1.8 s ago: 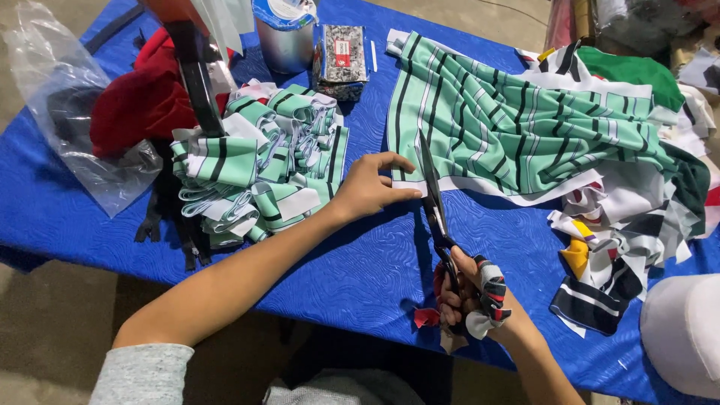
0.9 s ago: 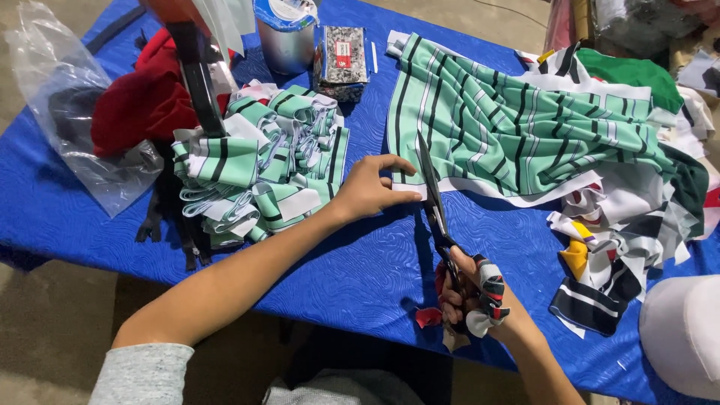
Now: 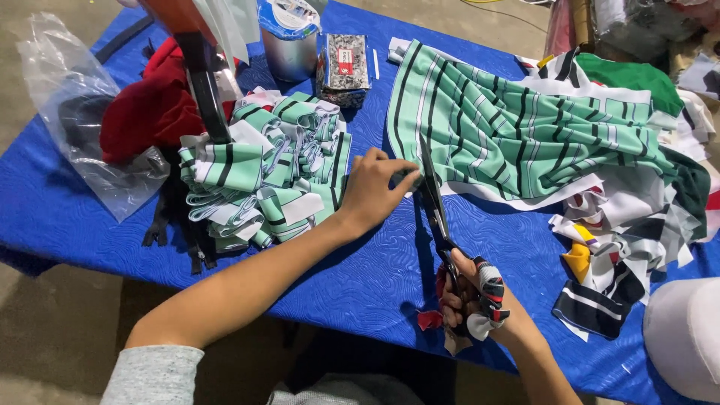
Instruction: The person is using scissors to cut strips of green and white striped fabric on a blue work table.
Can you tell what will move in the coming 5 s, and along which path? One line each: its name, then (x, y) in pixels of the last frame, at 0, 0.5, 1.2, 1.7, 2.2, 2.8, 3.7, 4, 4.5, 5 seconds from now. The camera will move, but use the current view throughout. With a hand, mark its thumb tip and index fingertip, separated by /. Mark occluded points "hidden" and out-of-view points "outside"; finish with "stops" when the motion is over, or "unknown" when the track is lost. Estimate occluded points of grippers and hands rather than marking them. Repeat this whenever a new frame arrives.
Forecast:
right hand: (452, 250)/(452, 291) (454, 251)/(455, 290) (451, 252)/(451, 291) (447, 251)/(450, 295) (444, 253)/(452, 293) (446, 247)/(447, 290) (444, 245)/(446, 287) (439, 248)/(447, 289) (444, 243)/(447, 286) (446, 250)/(444, 272)

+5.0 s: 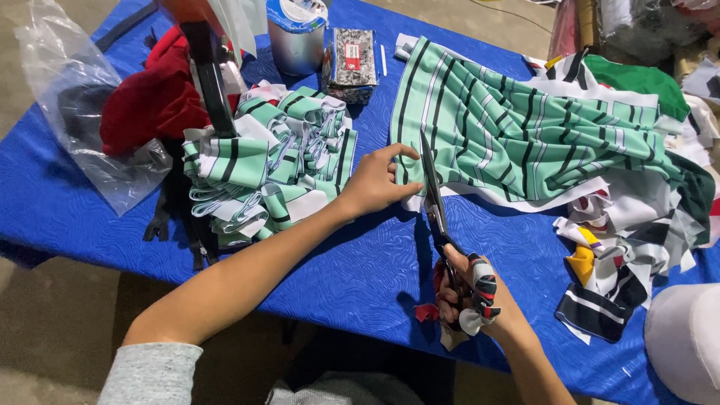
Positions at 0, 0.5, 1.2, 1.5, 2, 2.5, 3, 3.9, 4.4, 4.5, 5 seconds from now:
large black scissors with cloth-wrapped handles: (440, 231) (442, 229) (440, 226) (439, 227) (439, 224) (437, 222) (450, 245) (477, 268) (466, 270) (461, 267) (465, 275)
left hand: (419, 186)/(418, 161) (420, 186)/(419, 159) (421, 189)/(419, 158) (419, 189)/(418, 159) (420, 190)/(418, 155) (418, 193)/(417, 153) (417, 174)/(411, 147) (414, 177)/(412, 151) (415, 167)/(398, 158) (411, 171)/(403, 167) (414, 184)/(426, 152)
right hand: (451, 250)/(449, 273) (449, 241)/(452, 286) (447, 237)/(452, 280) (445, 240)/(453, 279) (439, 237)/(450, 279) (445, 235)/(448, 274) (465, 257)/(458, 293) (493, 281)/(485, 324) (482, 286)/(479, 328) (477, 286)/(474, 321) (477, 291)/(475, 332)

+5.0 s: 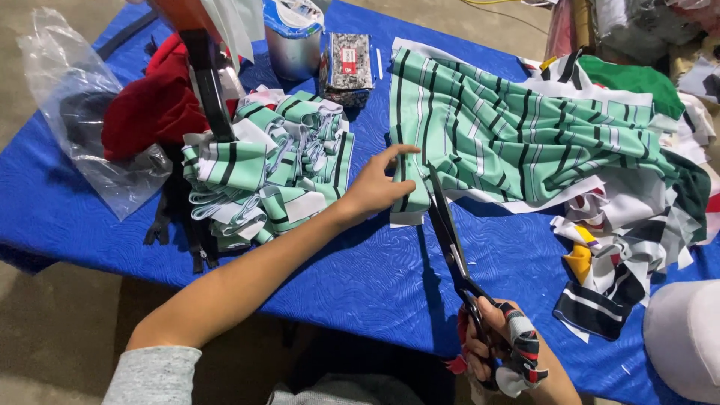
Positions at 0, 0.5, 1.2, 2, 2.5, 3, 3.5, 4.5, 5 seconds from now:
large black scissors with cloth-wrapped handles: (461, 275) (445, 255) (438, 246) (439, 245) (436, 245) (435, 240) (436, 237) (434, 225) (435, 224)
left hand: (409, 186)/(421, 154) (417, 193)/(405, 145) (417, 184)/(404, 147) (417, 188)/(410, 166) (416, 188)/(408, 164) (417, 188)/(408, 162) (417, 188)/(407, 160) stops
right hand: (474, 290)/(472, 331) (456, 267)/(454, 305) (451, 279)/(442, 271) (454, 284)/(447, 276) (450, 296)/(443, 262) (449, 282)/(445, 268) (449, 273)/(443, 263) (455, 282)/(448, 235) (455, 269)/(440, 240)

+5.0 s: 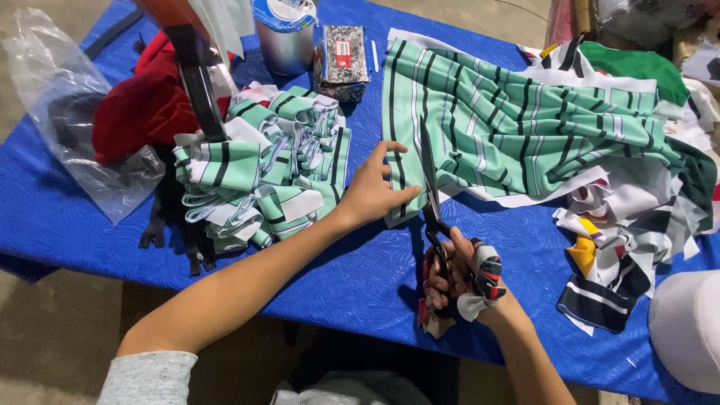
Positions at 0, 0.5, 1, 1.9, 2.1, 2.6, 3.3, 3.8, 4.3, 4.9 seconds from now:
left hand: (410, 188)/(400, 153) (412, 190)/(402, 153) (415, 191)/(405, 155) (417, 191)/(406, 154) (417, 179)/(402, 149) (409, 157)/(392, 157) (408, 162)/(411, 142) (413, 169)/(417, 149) stops
right hand: (455, 265)/(440, 235) (457, 249)/(436, 237) (460, 238)/(434, 242) (459, 219)/(426, 248) (462, 216)/(427, 249) (462, 214)/(430, 256) (458, 221)/(429, 258) (455, 216)/(427, 253) stops

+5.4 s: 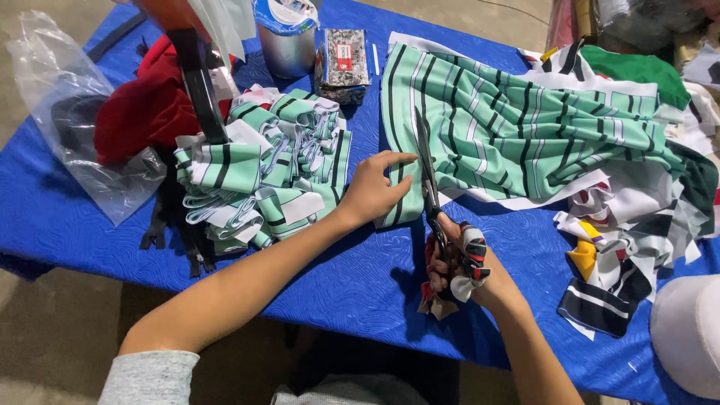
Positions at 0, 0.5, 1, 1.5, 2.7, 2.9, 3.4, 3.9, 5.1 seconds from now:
large black scissors with cloth-wrapped handles: (433, 209) (432, 206) (431, 205) (431, 199) (433, 193) (439, 198) (495, 235) (519, 115) (457, 231)
large mint green striped fabric panel: (530, 127) (527, 128) (528, 128) (528, 127) (529, 128) (530, 127) (538, 131) (554, 130) (541, 131)
left hand: (411, 180)/(421, 157) (409, 180)/(419, 158) (410, 184)/(423, 162) (408, 183)/(421, 162) (398, 170)/(401, 168) (401, 155)/(386, 123) (400, 156)/(404, 129) (446, 190)/(450, 178) (403, 127)/(390, 114)
right hand: (455, 215)/(426, 250) (453, 212)/(424, 248) (454, 210)/(425, 246) (453, 205)/(423, 240) (463, 196)/(432, 231) (471, 200)/(439, 234) (559, 262)/(509, 278) (580, 134)/(515, 164) (492, 246)/(467, 288)

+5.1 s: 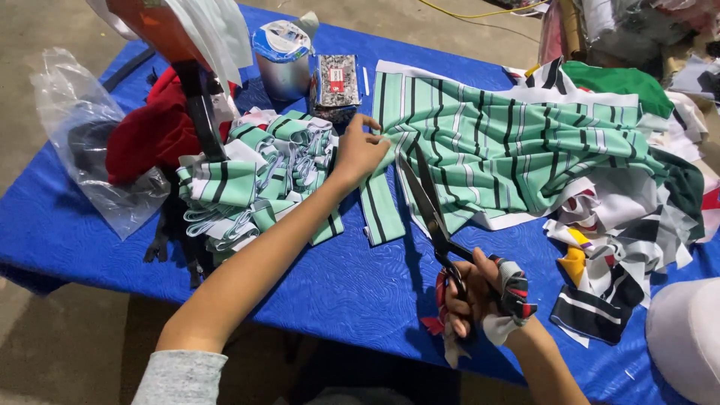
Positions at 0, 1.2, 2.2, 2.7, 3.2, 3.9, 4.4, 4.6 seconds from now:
large black scissors with cloth-wrapped handles: (441, 239) (432, 236) (429, 241) (425, 242) (426, 243) (422, 237) stops
large mint green striped fabric panel: (519, 143) (511, 142) (510, 144) (507, 144) stops
left hand: (389, 143)/(377, 132) (403, 188)/(397, 165) (404, 176)/(397, 162) (404, 178)/(394, 162) stops
right hand: (475, 252)/(454, 294) (449, 250)/(443, 293) (440, 256)/(439, 297) (433, 256)/(439, 298) (433, 259)/(441, 296) (431, 252)/(438, 295) (433, 247)/(434, 291) (432, 246)/(435, 288)

